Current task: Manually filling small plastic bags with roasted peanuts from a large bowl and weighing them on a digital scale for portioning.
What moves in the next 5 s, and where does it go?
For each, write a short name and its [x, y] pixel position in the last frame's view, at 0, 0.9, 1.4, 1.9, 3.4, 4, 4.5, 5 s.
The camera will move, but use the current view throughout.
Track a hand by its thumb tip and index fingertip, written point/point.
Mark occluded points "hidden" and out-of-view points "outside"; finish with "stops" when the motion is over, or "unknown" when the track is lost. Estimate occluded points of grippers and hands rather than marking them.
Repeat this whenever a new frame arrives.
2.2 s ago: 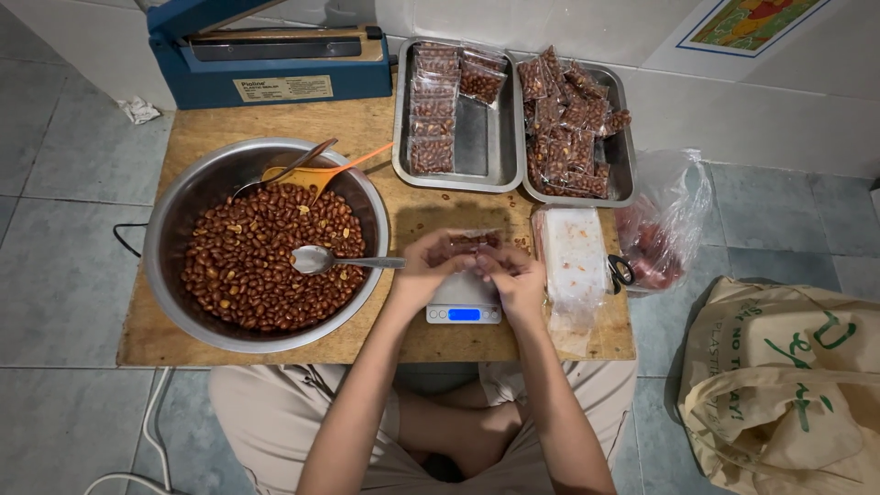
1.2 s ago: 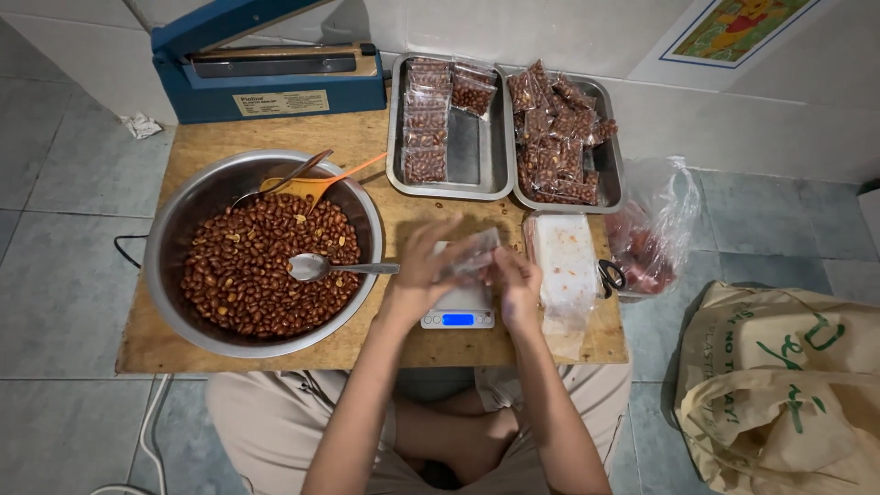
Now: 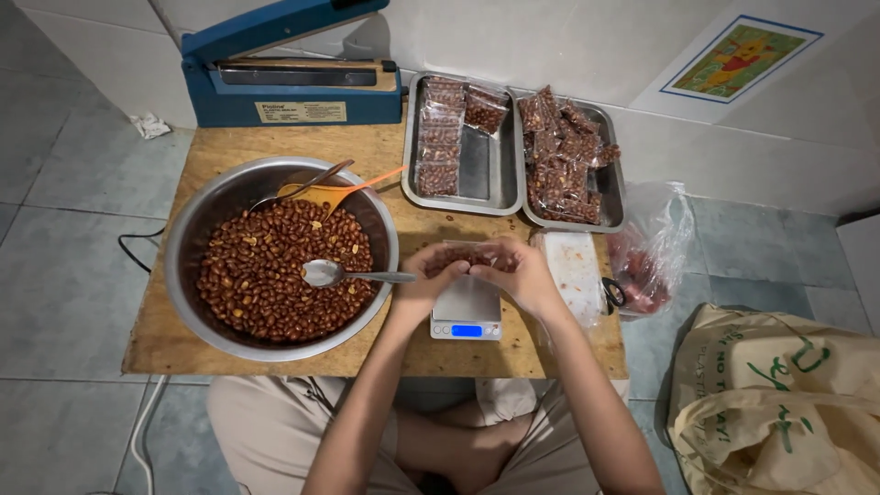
small clear bag filled with peanuts: [470, 257] [473, 258] [514, 141] hidden [491, 150] [457, 244] [461, 212] [439, 181]
left hand: [473, 263]/[467, 246] [468, 264]/[465, 257] [459, 245]/[459, 239] [480, 241]/[482, 241] [467, 238]/[464, 236] [469, 247]/[456, 221] [463, 240]/[443, 219] [456, 233]/[447, 215]
right hand: [475, 270]/[481, 247] [480, 263]/[485, 264] [516, 147]/[525, 144] [501, 115]/[522, 99] [503, 134]/[503, 130] [470, 232]/[465, 219] [475, 202]/[469, 192] [439, 185]/[434, 167]

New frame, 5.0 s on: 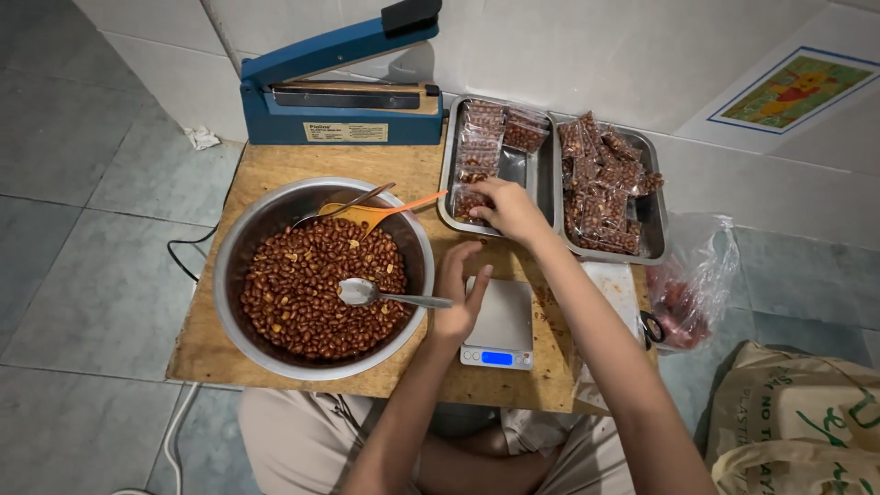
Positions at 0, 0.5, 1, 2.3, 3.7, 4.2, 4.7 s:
small clear bag filled with peanuts: [470, 205] [472, 185] stops
small clear plastic bag: hidden hidden hidden [630, 386] [593, 396] [572, 398] [567, 414]
left hand: [489, 264]/[480, 244] [486, 261]/[482, 245] [485, 263]/[482, 248] [616, 405]/[627, 394] [576, 394]/[586, 400] [556, 398]/[553, 405] [562, 417]/[571, 427]
right hand: [471, 211]/[467, 192] [472, 191]/[477, 156] [494, 194]/[517, 152] [620, 393]/[634, 382] [598, 420]/[617, 410] [602, 436]/[620, 418] [623, 470]/[567, 398]

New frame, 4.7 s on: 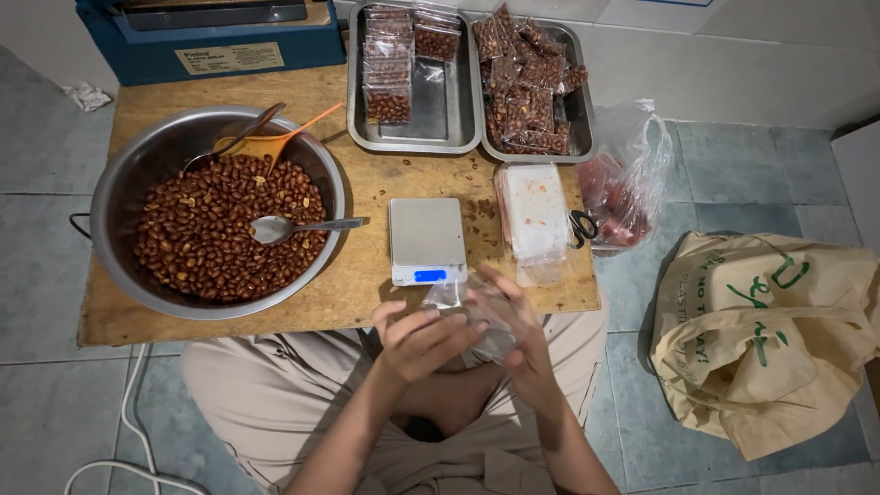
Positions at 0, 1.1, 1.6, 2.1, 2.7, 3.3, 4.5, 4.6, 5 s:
small clear plastic bag: [470, 313] [443, 289] [439, 290] [429, 300] [413, 298] [267, 325] [337, 328] [371, 317] [404, 240]
silver metal spoon: [304, 227] [304, 227] [304, 227] [304, 227] [304, 227] [304, 227] [351, 201] [382, 197] [518, 203]
left hand: [477, 321]/[479, 327] [426, 283]/[425, 285] [415, 289]/[418, 295] [410, 292]/[417, 292] [422, 325]/[419, 303] [261, 325]/[257, 311] [341, 333]/[333, 327] [366, 322]/[361, 315] [405, 237]/[402, 224]
right hand: [507, 350]/[465, 297] [463, 310]/[454, 292] [466, 290]/[471, 283] [462, 302]/[444, 296] [422, 317]/[416, 324] [370, 232]/[374, 216] [407, 166]/[383, 174] [450, 161]/[427, 167] [602, 182]/[575, 186]

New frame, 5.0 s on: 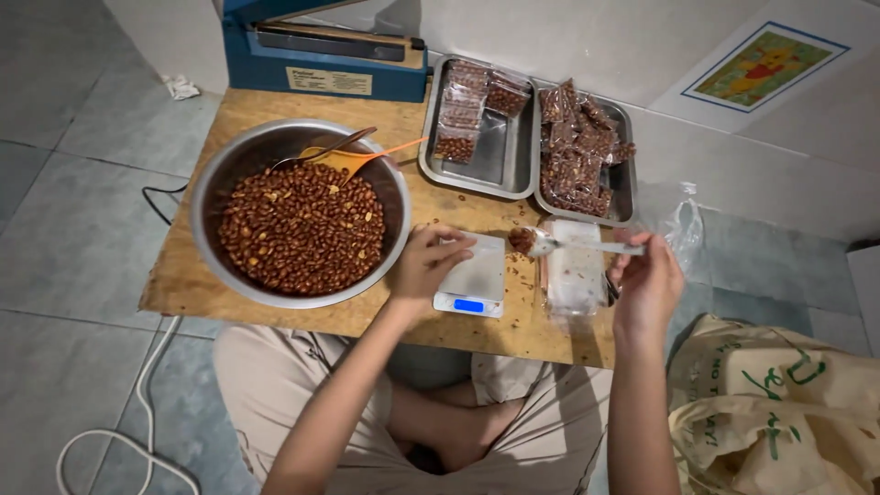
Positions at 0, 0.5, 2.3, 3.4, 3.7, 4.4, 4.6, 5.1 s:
silver metal spoon: [573, 245] [565, 264] [390, 219] [442, 227] [539, 230] [557, 251] [549, 251] [546, 248]
left hand: [472, 255]/[474, 243] [480, 255]/[484, 246] [428, 226]/[444, 229] [467, 246]/[474, 239] [468, 248]/[474, 237] stops
right hand: [661, 238]/[635, 238] [643, 257]/[621, 258] [420, 223]/[404, 221] [515, 211]/[493, 210] [620, 224]/[598, 222] [637, 243]/[613, 243] [624, 236]/[599, 238] [618, 247]/[596, 243]

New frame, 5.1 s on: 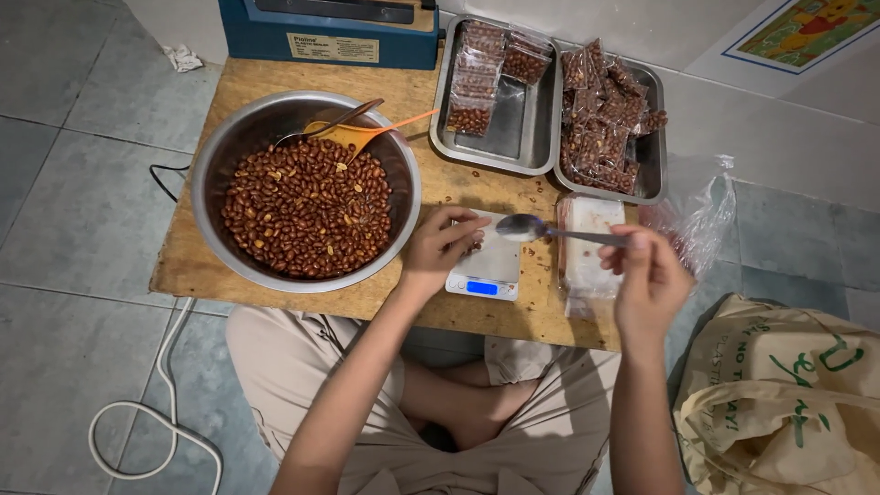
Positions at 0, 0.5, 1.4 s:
silver metal spoon: [561, 232] [567, 228] [459, 208]
left hand: [483, 234]/[490, 223] [492, 242]/[493, 228] [454, 200]/[458, 218]
right hand: [641, 231]/[616, 227] [676, 229]/[646, 223] [545, 195]/[517, 195]

